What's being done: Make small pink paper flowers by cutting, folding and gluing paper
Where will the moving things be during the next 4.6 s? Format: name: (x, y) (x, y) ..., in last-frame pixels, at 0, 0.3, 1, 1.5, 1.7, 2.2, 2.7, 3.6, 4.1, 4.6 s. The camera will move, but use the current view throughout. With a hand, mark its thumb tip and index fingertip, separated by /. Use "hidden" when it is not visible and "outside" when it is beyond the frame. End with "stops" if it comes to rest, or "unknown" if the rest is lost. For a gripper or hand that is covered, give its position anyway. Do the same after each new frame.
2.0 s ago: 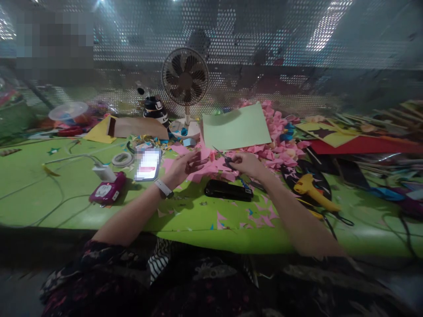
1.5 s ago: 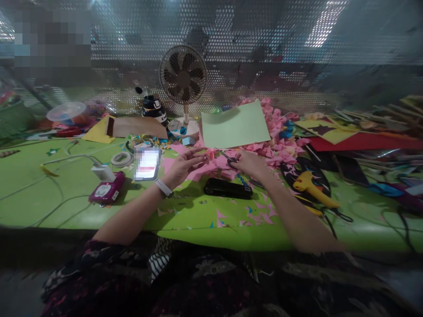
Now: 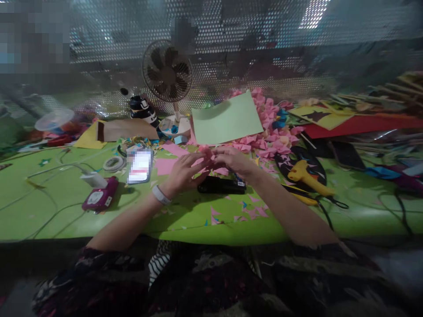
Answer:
folded pink paper bow: (207, 158) (221, 146) (231, 141) (220, 153) (217, 155) (215, 157) (205, 161) (202, 161) (199, 160) (198, 159)
pink paper cutout: (194, 166) (194, 166) (194, 166) (195, 164) (199, 169) (201, 165) (200, 164) (202, 164) hidden hidden
left hand: (207, 173)/(213, 164) (206, 162)/(212, 153) (205, 153)/(206, 146) (196, 154)/(197, 149) (199, 169)/(202, 168) (201, 168)/(199, 169) (203, 169)/(202, 156) (202, 165)/(203, 155) (200, 162)/(198, 156) (200, 161)/(199, 156)
right hand: (210, 161)/(206, 159) (216, 145)/(221, 148) (228, 140)/(230, 144) (222, 150)/(222, 152) (219, 155)/(219, 157) (217, 157)/(216, 158) (210, 166)/(202, 158) (204, 166)/(200, 155) (204, 160)/(204, 155) (201, 162)/(210, 159)

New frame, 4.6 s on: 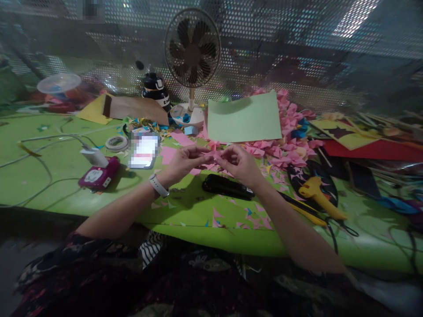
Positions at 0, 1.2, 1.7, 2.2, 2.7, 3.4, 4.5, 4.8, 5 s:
folded pink paper bow: (214, 156) (216, 159) (217, 158) (215, 158) (216, 158) (211, 160) (204, 182) stops
left hand: (212, 158)/(211, 152) (212, 157)/(210, 157) (214, 158)/(210, 157) (213, 159)/(210, 159) (214, 157)/(211, 162) (207, 161)/(204, 161) (205, 185)/(202, 180) stops
right hand: (214, 160)/(223, 157) (218, 155)/(224, 159) (219, 157)/(225, 160) (218, 155)/(224, 147) (216, 157)/(222, 150) (214, 160)/(219, 154) (205, 166)/(205, 158) (194, 162)/(197, 149) (192, 162)/(196, 152)

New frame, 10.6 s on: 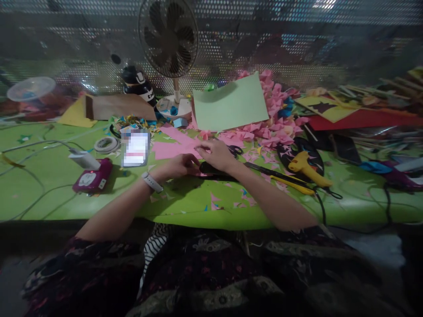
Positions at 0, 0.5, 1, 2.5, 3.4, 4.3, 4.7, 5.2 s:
folded pink paper bow: (199, 166) (197, 145) (198, 144) (195, 141) (197, 144) (194, 143) (196, 142) (199, 143)
left hand: (200, 173)/(200, 167) (193, 145)/(191, 141) (191, 144)/(193, 139) (189, 140)/(191, 134) (193, 148)/(195, 144) (190, 147)/(194, 146) (191, 149)/(196, 148) (191, 150)/(198, 146)
right hand: (197, 149)/(193, 150) (205, 141)/(200, 140) (204, 144)/(198, 145) (199, 140)/(197, 141) (199, 140)/(197, 141) (198, 150)/(193, 134) (202, 146)/(197, 133) (203, 144)/(199, 133)

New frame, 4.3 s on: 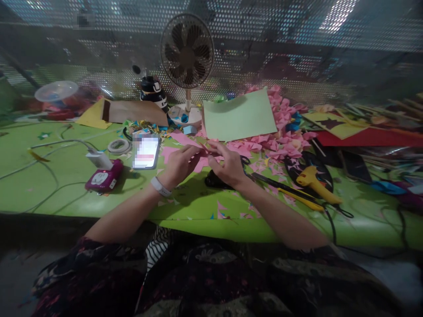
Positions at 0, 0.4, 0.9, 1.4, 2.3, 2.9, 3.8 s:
left hand: (200, 155)/(205, 154) (201, 157)/(206, 156) (201, 157)/(209, 153) (200, 152)/(201, 144) (200, 150)/(198, 144) (202, 150)/(200, 146) (203, 151)/(201, 149)

